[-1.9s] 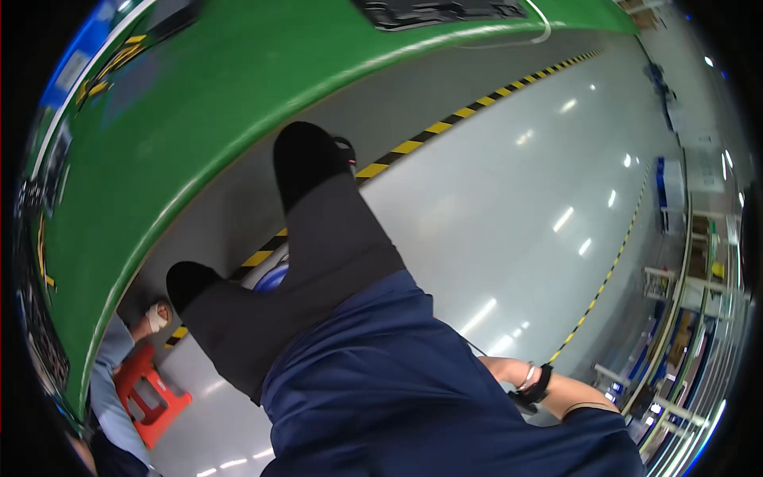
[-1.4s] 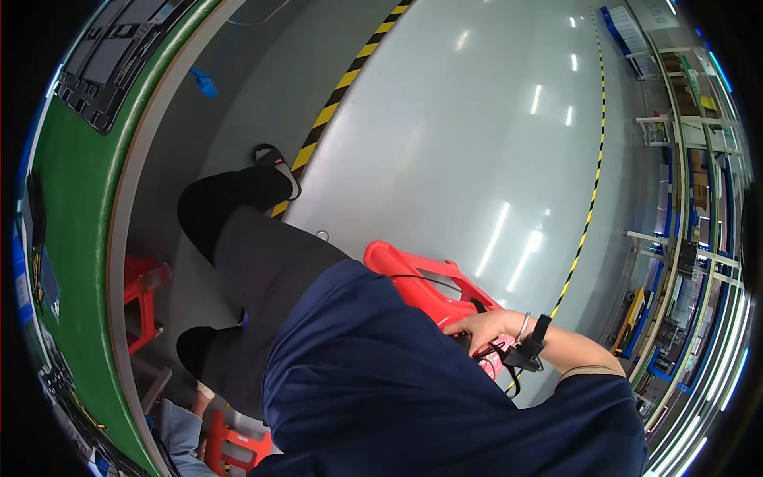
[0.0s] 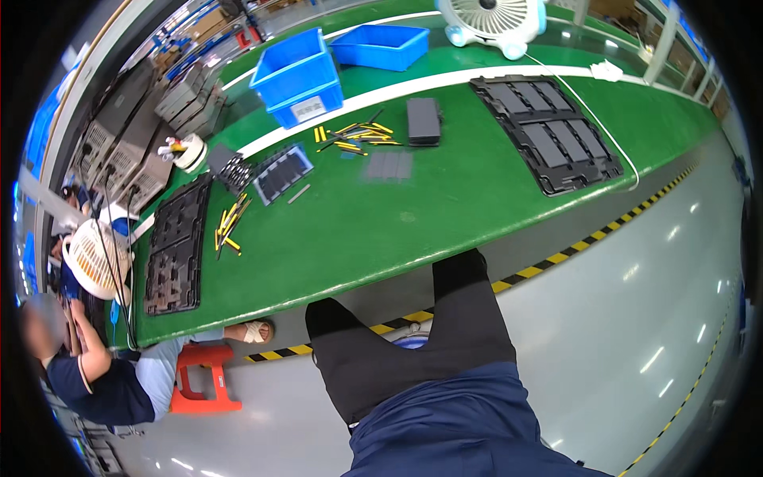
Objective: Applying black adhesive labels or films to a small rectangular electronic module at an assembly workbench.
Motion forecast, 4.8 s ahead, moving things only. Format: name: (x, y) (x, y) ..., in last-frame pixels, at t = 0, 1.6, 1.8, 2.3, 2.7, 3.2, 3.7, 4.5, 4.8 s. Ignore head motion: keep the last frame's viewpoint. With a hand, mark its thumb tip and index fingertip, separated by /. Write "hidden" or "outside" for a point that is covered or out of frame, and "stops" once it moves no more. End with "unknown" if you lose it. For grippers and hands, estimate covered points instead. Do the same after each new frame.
left hand: (344, 459)/(342, 452) (316, 288)/(311, 263) (297, 264)/(297, 245) (169, 312)/(184, 300) outside outside outside outside outside
right hand: outside/(530, 474) (430, 230)/(434, 223) (428, 207)/(436, 209) (346, 349)/(338, 335) (403, 343)/(378, 334) (426, 335)/(392, 325) (418, 340)/(382, 326) (374, 389)/(344, 390) (389, 384)/(359, 383)

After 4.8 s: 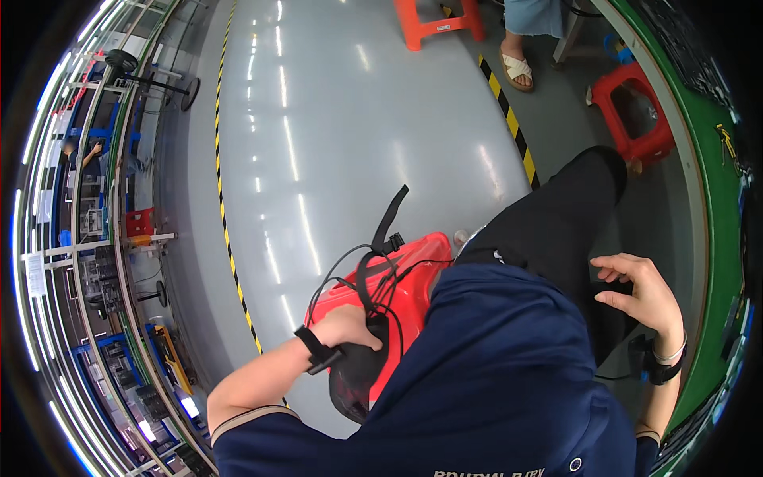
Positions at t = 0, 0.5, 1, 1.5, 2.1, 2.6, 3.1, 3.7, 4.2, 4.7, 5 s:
black pouch with strap: (358, 376) (385, 373) (385, 373) (385, 373) (385, 373) (385, 373) (385, 373) hidden hidden hidden hidden
left hand: (379, 348)/(361, 334) (339, 339)/(345, 333) (337, 354)/(333, 344) (326, 283)/(324, 264) (409, 174)/(415, 206) outside outside unknown
right hand: (602, 304)/(599, 264) (601, 300)/(598, 264) (596, 300)/(594, 265) (594, 302)/(592, 268) (596, 306)/(596, 272) (631, 279)/(630, 247) (643, 289)/(649, 259) (699, 405)/(696, 403) (727, 317)/(726, 306) unknown

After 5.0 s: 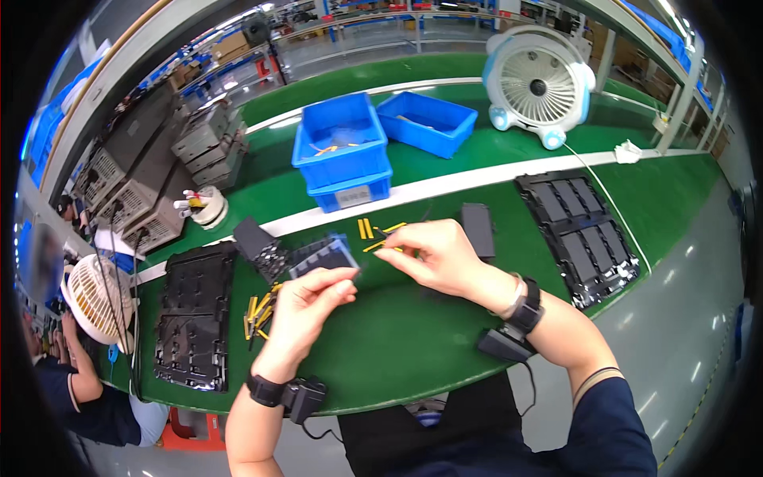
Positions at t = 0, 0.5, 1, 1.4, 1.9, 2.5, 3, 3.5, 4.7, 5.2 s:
thin black adhesive strip: (359, 273) (374, 286) hidden hidden hidden hidden hidden (363, 286) (351, 317) (337, 308)
left hand: (349, 288)/(356, 274) (371, 296)/(373, 286) (244, 209)/(261, 200) (204, 178)/(217, 166) (245, 152)/(255, 142) (445, 334)/(438, 299) (508, 404)/(491, 342) (328, 272)/(335, 255) (341, 305)/(342, 307) (324, 302)/(324, 301)
right hand: (384, 256)/(389, 254) (385, 278)/(377, 283) (330, 365)/(331, 344) (285, 383)/(282, 364) (284, 420)/(290, 399) (399, 108)/(354, 148) (350, 268)/(347, 261) (374, 309)/(378, 301) (410, 268)/(409, 267) (442, 310)/(433, 287)

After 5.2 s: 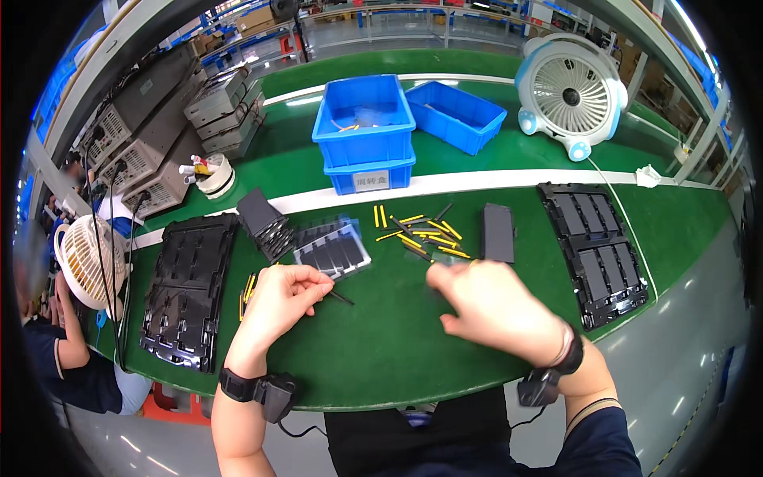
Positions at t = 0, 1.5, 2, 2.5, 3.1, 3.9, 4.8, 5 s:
black rectangular module: (498, 231) (498, 231) (498, 231) (498, 231) (499, 228) (329, 290) (336, 313) (336, 315)
thin black adhesive strip: (341, 297) (349, 303) (352, 303) (355, 304) (353, 297) (354, 269) hidden hidden
clear backing film strip: hidden (366, 301) (410, 231) (383, 263) stops
left hand: (328, 288)/(327, 287) (351, 284)/(355, 283) (358, 287)/(359, 281) (356, 290)/(357, 286) (339, 304)/(335, 293) (341, 285)/(337, 258) (345, 295)/(339, 289) (340, 285)/(340, 281)
right hand: (452, 311)/(446, 285) (418, 324)/(404, 300) (442, 227)/(437, 219) (488, 213)/(514, 215) (493, 242)/(527, 232) (353, 287)/(359, 253) (355, 301)/(348, 288) (352, 299)/(347, 286)

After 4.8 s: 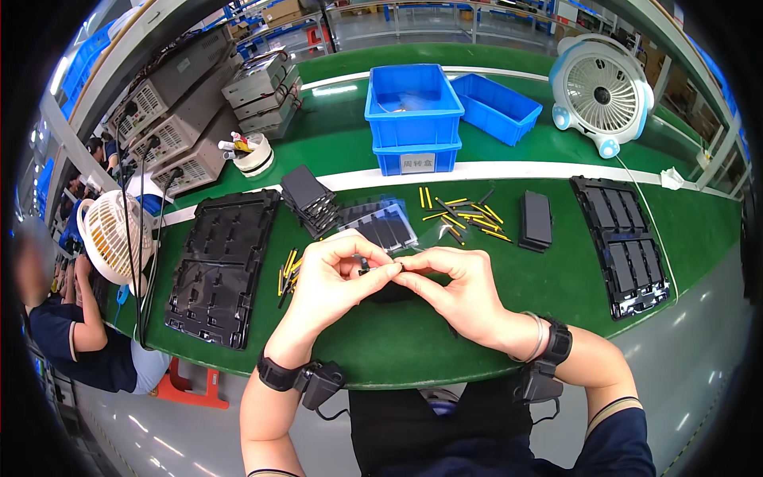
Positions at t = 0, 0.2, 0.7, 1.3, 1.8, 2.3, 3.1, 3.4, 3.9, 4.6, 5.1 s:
black rectangular module: (386, 287) (386, 290) (394, 272) (405, 290) (391, 290) (392, 271) (384, 259) (363, 244) (346, 231) (341, 231) (400, 262)
black adhesive label: hidden hidden hidden hidden hidden hidden hidden hidden hidden (379, 245) (398, 225)
left hand: (394, 271)/(388, 265) (390, 260)/(389, 258) (396, 266)/(397, 241) (403, 283)/(407, 248) (385, 260)/(392, 252) (388, 266)/(387, 226) (378, 247)/(366, 229) (358, 233)/(347, 215) (341, 220)/(329, 203) (336, 221)/(325, 201) (392, 251)/(387, 232)
right hand: (404, 277)/(397, 264) (401, 275)/(396, 263) (416, 251)/(409, 233) (427, 266)/(425, 260) (411, 276)/(409, 262) (411, 247)/(403, 236) (413, 244)/(404, 254) (422, 247)/(420, 238) (411, 272)/(404, 260) (402, 259)/(391, 251) (416, 229)/(409, 217)

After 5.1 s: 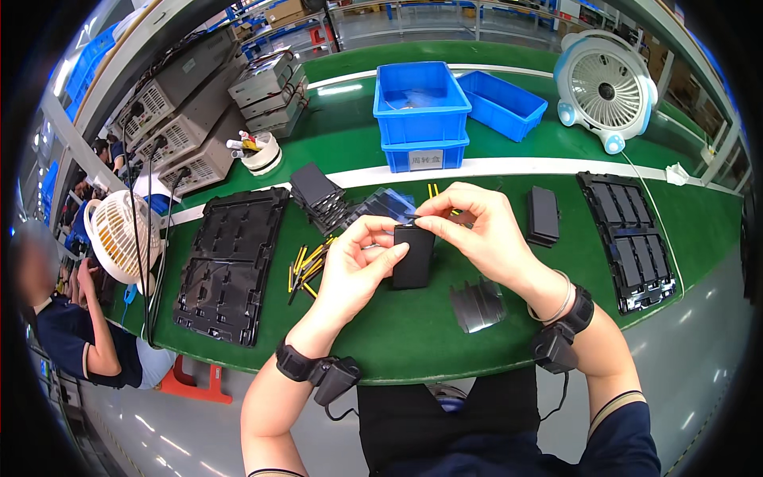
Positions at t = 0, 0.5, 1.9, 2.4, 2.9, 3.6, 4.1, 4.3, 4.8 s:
black rectangular module: (411, 256) (412, 256) (409, 258) (394, 278) (399, 262) (402, 250) (405, 249) (412, 248) (415, 255)
black adhesive label: (409, 221) (407, 226) (405, 233) (399, 247) (400, 229) (411, 214) (411, 213) (418, 211) (416, 217)
left hand: (403, 247)/(398, 228) (405, 248)/(398, 229) (401, 247)/(396, 226) (391, 245)/(391, 239) (378, 232)/(381, 228) (396, 246)/(403, 226) (390, 243)/(403, 226) (383, 240)/(418, 232) (384, 252)/(424, 246)
right hand: (427, 224)/(420, 212) (421, 232)/(415, 223) (416, 244)/(416, 227) (399, 259)/(405, 253) (410, 245)/(410, 228) (416, 233)/(410, 213) (413, 233)/(413, 207) (425, 231)/(428, 201) (435, 219)/(426, 207)

